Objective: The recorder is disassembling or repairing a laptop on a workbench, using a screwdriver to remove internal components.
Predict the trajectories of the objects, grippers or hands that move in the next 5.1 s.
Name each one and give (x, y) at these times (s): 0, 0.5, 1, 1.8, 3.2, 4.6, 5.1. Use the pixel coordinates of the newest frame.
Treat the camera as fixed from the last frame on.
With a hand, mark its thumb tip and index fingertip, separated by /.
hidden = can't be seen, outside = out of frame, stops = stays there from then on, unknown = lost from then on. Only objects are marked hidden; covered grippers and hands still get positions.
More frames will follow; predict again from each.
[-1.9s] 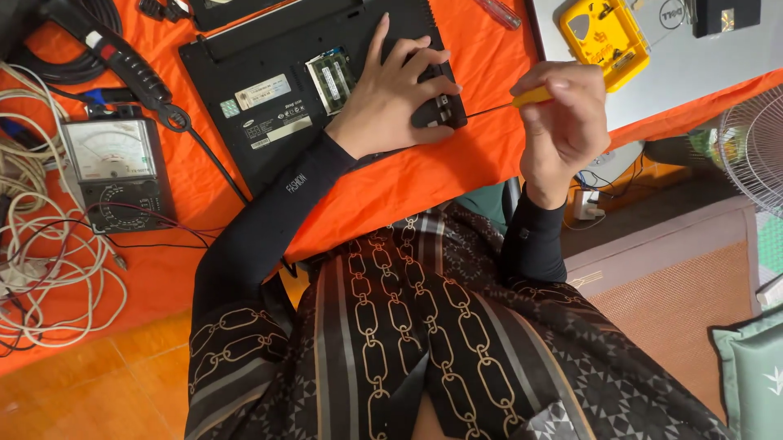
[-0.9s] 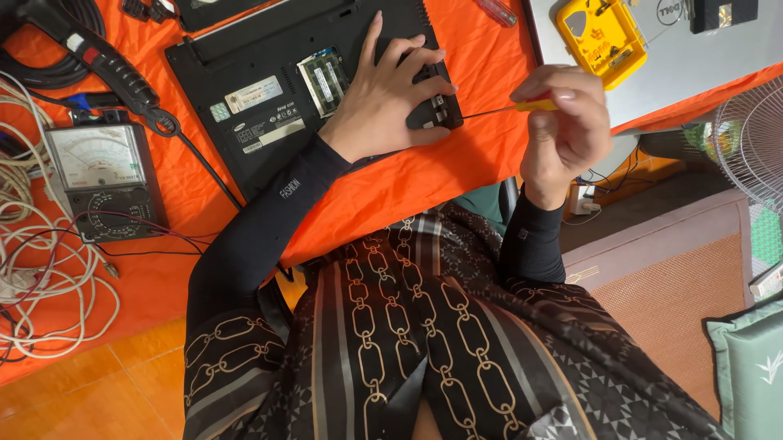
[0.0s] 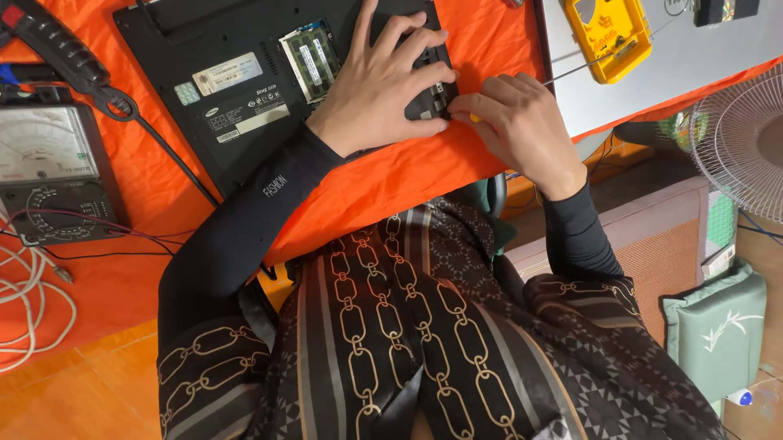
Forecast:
yellow and red handled screwdriver: (546, 83) (534, 72) (528, 69) (594, 75) (532, 97) (529, 116) (513, 136)
left hand: (437, 121)/(437, 83) (437, 130)/(435, 82) (440, 134)/(435, 88) (438, 130)/(439, 89) (436, 131)/(436, 92) (440, 126)/(441, 84) (437, 144)/(441, 107)
right hand: (469, 121)/(459, 107) (470, 121)/(455, 108) (466, 123)/(455, 108) (559, 96)/(577, 65) (560, 105)/(579, 68) (541, 115)/(545, 106) (524, 136)/(532, 117)

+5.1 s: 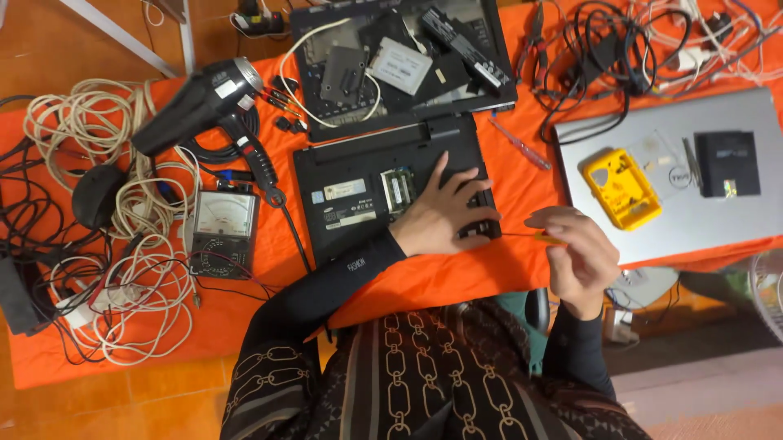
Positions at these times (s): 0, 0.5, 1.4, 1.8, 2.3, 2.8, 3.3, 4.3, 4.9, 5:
right hand: (546, 238)/(552, 225) (542, 239)/(552, 219) (545, 226)/(554, 216) (529, 226)/(535, 220) (534, 228)/(534, 219) (530, 237)/(534, 225) (525, 244)/(533, 238) (534, 239)/(538, 238) (538, 235)/(540, 232) (532, 244)/(536, 237)

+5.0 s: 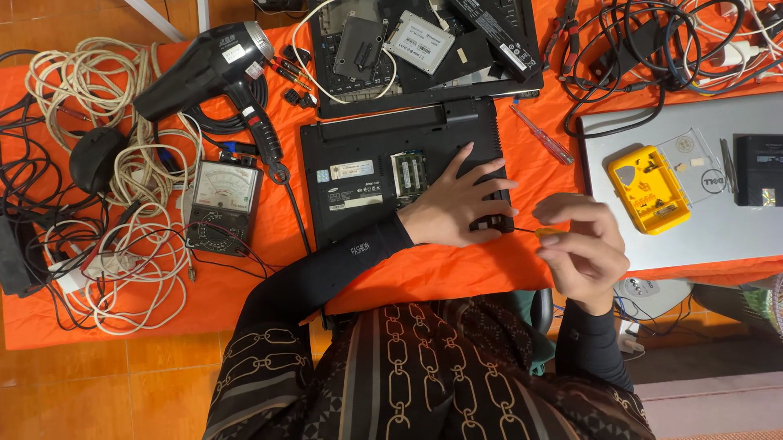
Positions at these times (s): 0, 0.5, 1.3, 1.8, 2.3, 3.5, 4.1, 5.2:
yellow and red handled screwdriver: (542, 232) (543, 233) (540, 207) (534, 262) (593, 244) (565, 231) (537, 214) (567, 229)
right hand: (544, 239)/(549, 232) (532, 239)/(549, 233) (547, 208)/(555, 197) (546, 294)/(536, 291) (600, 255)/(644, 248) (572, 245)/(580, 238) (542, 219)/(553, 211) (575, 242)/(597, 235)

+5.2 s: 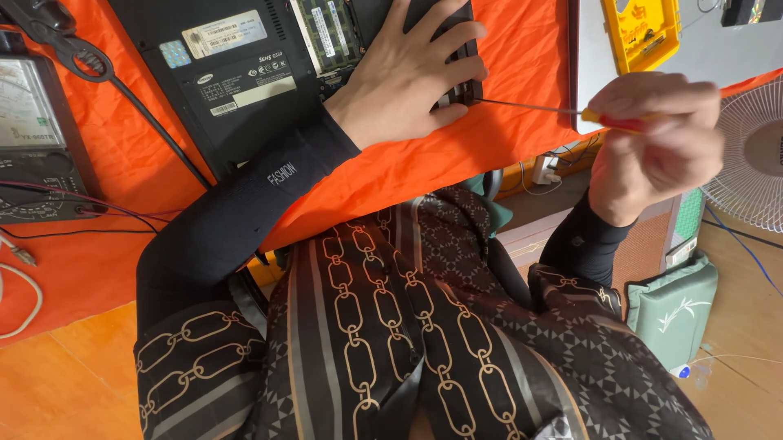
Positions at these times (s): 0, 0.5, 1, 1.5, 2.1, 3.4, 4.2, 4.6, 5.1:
yellow and red handled screwdriver: (587, 115) (584, 123) (597, 117) (612, 114) (621, 118) (602, 115) stops
right hand: (599, 135)/(630, 123) (606, 157)/(644, 133) (617, 133)/(659, 119) (645, 125)/(691, 114) (651, 128)/(693, 122) (623, 127)/(669, 111) (624, 130)/(666, 114) (628, 131)/(667, 114) (623, 124)/(663, 112)

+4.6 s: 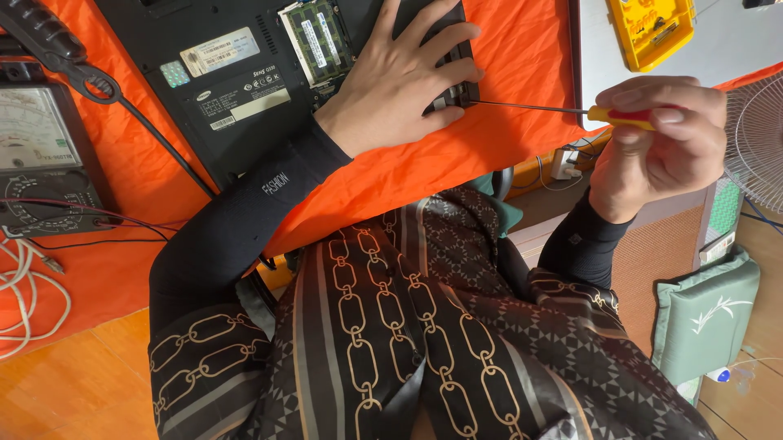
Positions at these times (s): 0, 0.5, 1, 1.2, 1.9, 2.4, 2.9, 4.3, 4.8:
yellow and red handled screwdriver: (592, 112) (589, 108) (586, 110) (585, 110) (561, 142) (563, 157) (561, 150) (583, 163) (568, 157)
left hand: (452, 110)/(461, 80) (451, 110)/(461, 79) (451, 109)/(461, 79) (449, 109)/(460, 78) (468, 137)/(475, 101) (480, 141)/(489, 109) (486, 139)/(497, 104) (482, 142)/(491, 112) (481, 141)/(491, 109)
right hand: (620, 125)/(661, 105) (616, 118)/(657, 104) (612, 119)/(653, 106) (611, 116)/(651, 104) (559, 163)/(575, 151) (549, 178)/(553, 172) (542, 190)/(552, 180) (594, 163)/(607, 152) (578, 157)/(581, 157)

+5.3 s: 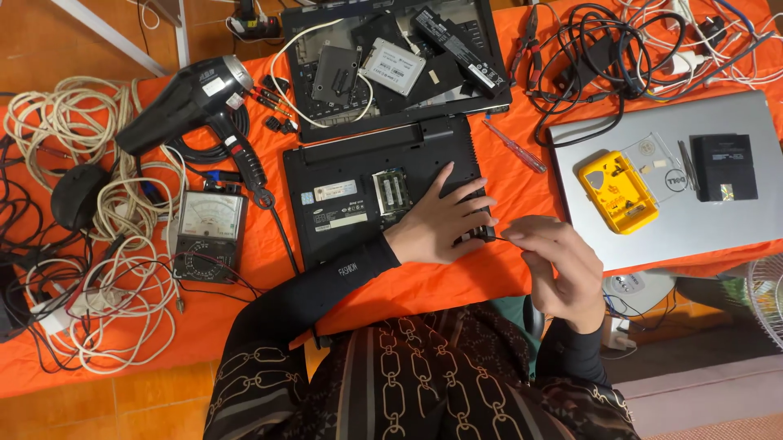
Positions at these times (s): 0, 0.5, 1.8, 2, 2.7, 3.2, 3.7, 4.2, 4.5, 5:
yellow and red handled screwdriver: (516, 240) (518, 239) (527, 240) (526, 239) (527, 243) (527, 238) (528, 239) (525, 236) (515, 231) (548, 221)
right hand: (523, 247)/(518, 238) (515, 244)/(517, 238) (541, 244)/(548, 233) (539, 247)/(544, 237) (524, 249)/(543, 240) (528, 242)/(545, 233) (534, 243)/(544, 232) (528, 235)/(539, 228) (508, 233)/(516, 222) (551, 223)/(574, 207)

